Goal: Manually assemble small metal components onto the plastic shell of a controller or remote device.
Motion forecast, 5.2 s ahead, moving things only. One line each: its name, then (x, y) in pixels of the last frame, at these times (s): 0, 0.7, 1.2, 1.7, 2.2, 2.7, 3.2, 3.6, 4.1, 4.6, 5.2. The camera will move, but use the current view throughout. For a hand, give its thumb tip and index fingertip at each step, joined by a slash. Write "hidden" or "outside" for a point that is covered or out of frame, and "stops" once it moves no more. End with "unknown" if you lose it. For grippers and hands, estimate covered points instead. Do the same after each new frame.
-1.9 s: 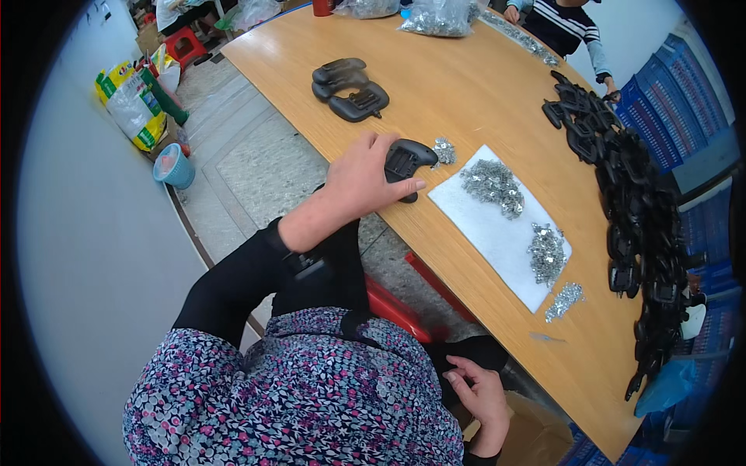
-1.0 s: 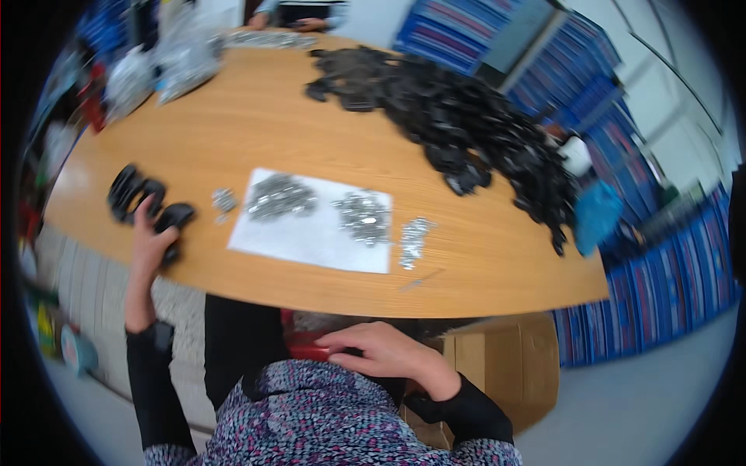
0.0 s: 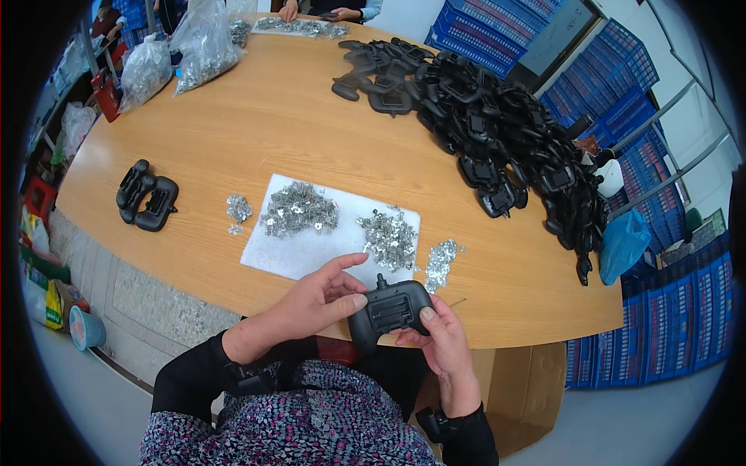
black plastic controller shell: (389, 312) (359, 293) (362, 293) (373, 289) (378, 277) (387, 285) (373, 321) (340, 285) (323, 271) (282, 294) (267, 274)
left hand: (360, 303)/(365, 259) (342, 284)/(352, 273) (349, 285)/(360, 272) (341, 268)/(356, 254) (349, 258)/(364, 249) (352, 264)/(364, 249) (383, 298)/(396, 288) (329, 278)/(342, 261) (310, 261)/(320, 248) (272, 288)/(278, 260) (261, 259)/(271, 255)
right hand: (425, 309)/(409, 293) (492, 296)/(489, 289) (437, 287)/(437, 280) (398, 298)/(398, 279) (399, 290)/(405, 276) (420, 292)/(418, 275) (405, 301)/(397, 286) (413, 276)/(413, 268) (380, 258)/(381, 250) (284, 227)/(273, 216) (266, 220)/(261, 213)

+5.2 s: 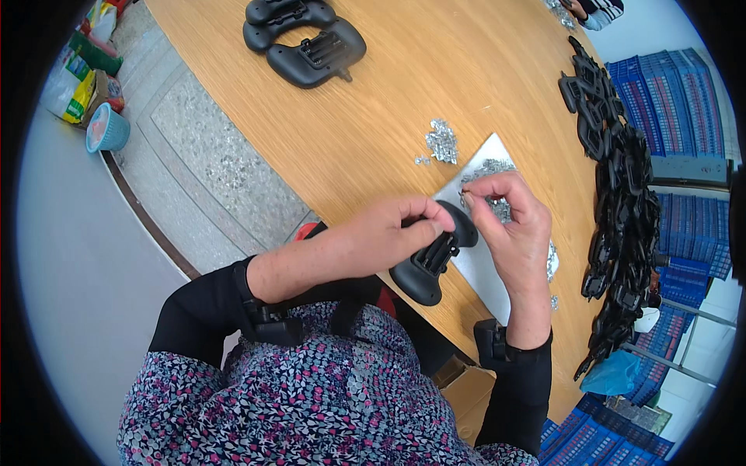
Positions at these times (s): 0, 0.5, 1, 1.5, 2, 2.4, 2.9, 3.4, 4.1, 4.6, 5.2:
black plastic controller shell: (431, 253) (446, 266) (452, 253) (442, 271) (455, 286) (468, 263) (452, 270) (457, 271) (480, 286) (492, 299) (486, 266)
small metal battery contact: (463, 193) (469, 232) (469, 221) (461, 230) (475, 250) (513, 237) (475, 250) hidden hidden hidden hidden
left hand: (438, 234)/(447, 233) (463, 231)/(463, 231) (452, 235)/(457, 220) (453, 228)/(456, 235) (469, 242)/(471, 249) (471, 228)/(483, 224) (459, 235)/(469, 220) (463, 240)/(468, 215) (482, 256)/(493, 233) (479, 273)/(500, 248) (501, 265)/(507, 265)
right hand: (475, 198)/(477, 188) (480, 239)/(487, 228) (481, 232)/(487, 213) (473, 240)/(478, 232) (488, 259)/(495, 254) (523, 247)/(513, 245) (481, 259)/(483, 255) (472, 277)/(479, 259) (527, 274)/(509, 255) (554, 286)/(524, 268) (518, 282)/(516, 266)

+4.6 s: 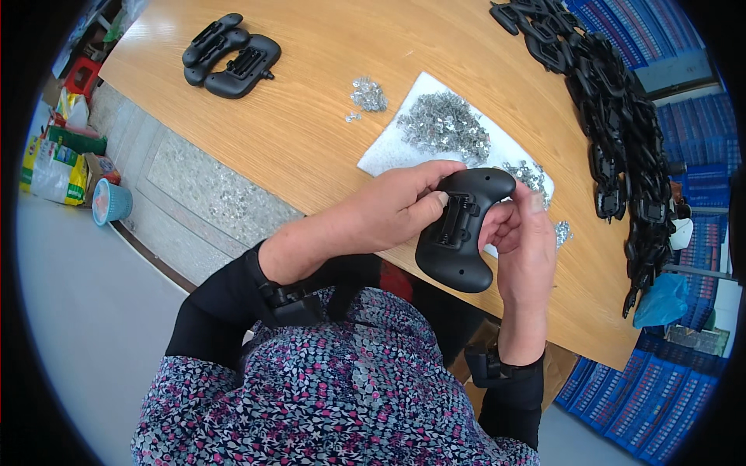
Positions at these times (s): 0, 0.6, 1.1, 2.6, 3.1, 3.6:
black plastic controller shell: (458, 225) (433, 188) (439, 203) (521, 362) (521, 362) hidden
black plastic controller shell: (610, 200) (610, 200) (610, 200) (610, 200) (631, 231) (541, 238)
left hand: (441, 204)/(462, 175) (455, 184)/(472, 189) (459, 199)/(467, 202) (445, 261)/(452, 251) (439, 265)/(456, 260) (503, 221)/(506, 215)
right hand: (531, 193)/(492, 185) (491, 203)/(486, 188) (464, 198)/(462, 195) (595, 245)/(610, 237) (622, 238)/(624, 232) (554, 270)/(530, 240)

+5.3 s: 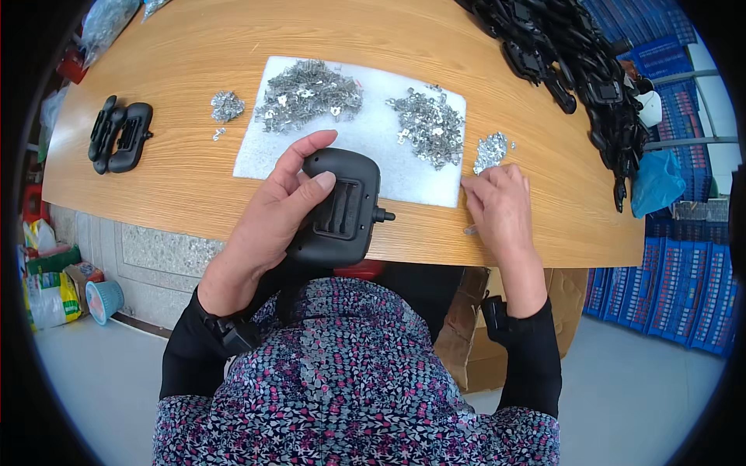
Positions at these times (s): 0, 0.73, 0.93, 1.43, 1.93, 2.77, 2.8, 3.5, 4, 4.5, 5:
black plastic controller shell: (335, 209) (343, 216) (340, 219) (355, 218) (372, 235) (370, 232) (370, 232) (338, 162) (298, 39) outside outside
small thin screwdriver: (471, 230) (519, 178) (532, 172) stops
small metal battery contact: hidden (460, 190) (458, 205) (441, 241) (411, 193) (410, 191) (408, 189) (434, 178) (427, 185) stops
left hand: (333, 176)/(333, 138) (338, 187)/(342, 151) (334, 189)/(341, 159) (354, 190)/(366, 183) (401, 202)/(408, 204) (397, 198)/(407, 202) (398, 199)/(407, 202) (353, 147)/(358, 90) (301, 17)/outside outside outside
right hand: (473, 187)/(470, 177) (490, 214)/(492, 195) (456, 238)/(463, 212) (442, 250)/(446, 245) (413, 209)/(414, 201) (415, 200)/(418, 193) (415, 201)/(419, 194) (439, 184)/(437, 180) (436, 190)/(435, 186) stops

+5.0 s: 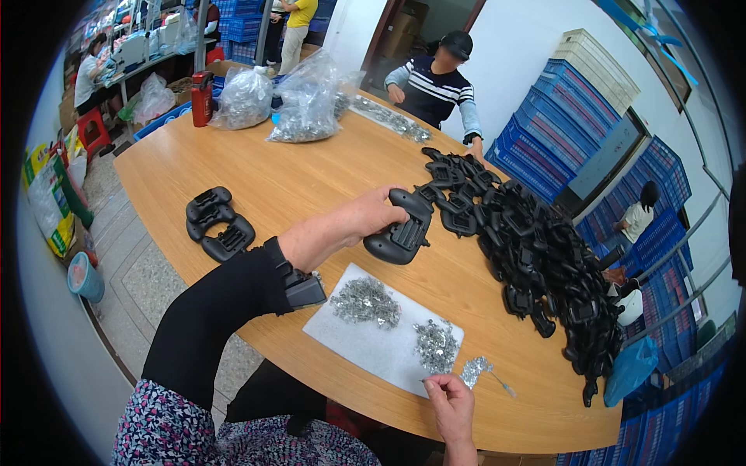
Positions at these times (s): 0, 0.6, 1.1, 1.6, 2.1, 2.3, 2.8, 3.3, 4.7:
black plastic controller shell: (402, 227) (396, 319) (390, 372) (391, 387) (386, 386) (384, 385) (393, 379) (391, 389) (357, 355)
small metal battery contact: (424, 381) (421, 372) (419, 377) (416, 381) (410, 380) (404, 378) hidden hidden hidden
left hand: (407, 217)/(414, 201) (395, 310)/(408, 296) (393, 365)/(403, 349) (392, 382)/(401, 366) (392, 379)/(397, 366) (393, 376)/(399, 366) (396, 371)/(403, 359) (399, 368)/(406, 330) (381, 346)/(397, 342)
right hand: (427, 385)/(428, 383) (427, 377)/(427, 374) (444, 377)/(443, 376) (421, 385)/(423, 385) (414, 384)/(418, 383) (412, 386)/(413, 381) (431, 386)/(443, 364) (411, 387)/(410, 371) (391, 349)/(385, 347)

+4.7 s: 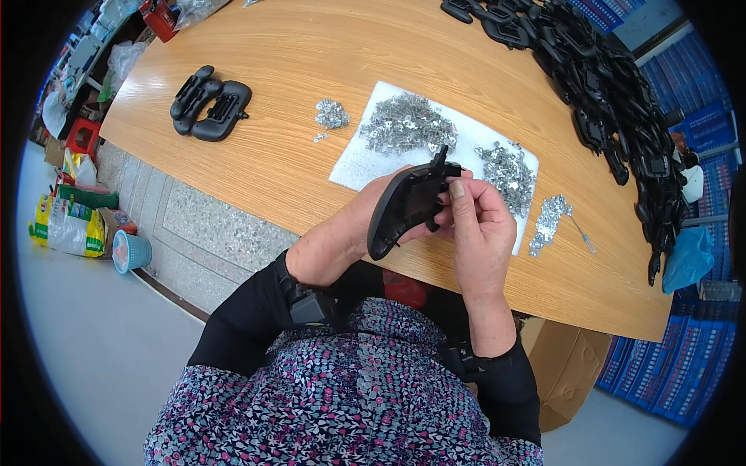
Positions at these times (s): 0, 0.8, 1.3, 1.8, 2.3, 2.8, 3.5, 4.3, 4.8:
black plastic controller shell: (410, 203) (436, 201) (350, 219) (349, 240) (358, 251) (357, 253) (368, 231) (391, 234) (372, 230)
small metal battery contact: hidden hidden hidden (335, 140) (359, 132) (346, 139) (378, 175) (421, 164) hidden
left hand: (444, 185)/(464, 178) (421, 175)/(429, 150) (335, 186)/(352, 169) (351, 198)/(366, 194) (364, 211)/(380, 184) (366, 209)/(381, 207) (369, 183)/(384, 188) (387, 198)/(404, 195) (374, 202)/(385, 200)
right hand: (458, 189)/(449, 187) (463, 212)/(467, 178) (389, 132)/(387, 120) (354, 137)/(342, 128) (374, 133)/(363, 124) (367, 140)/(353, 132) (389, 176)/(390, 165) (431, 166)/(426, 167) (396, 127)/(398, 129)

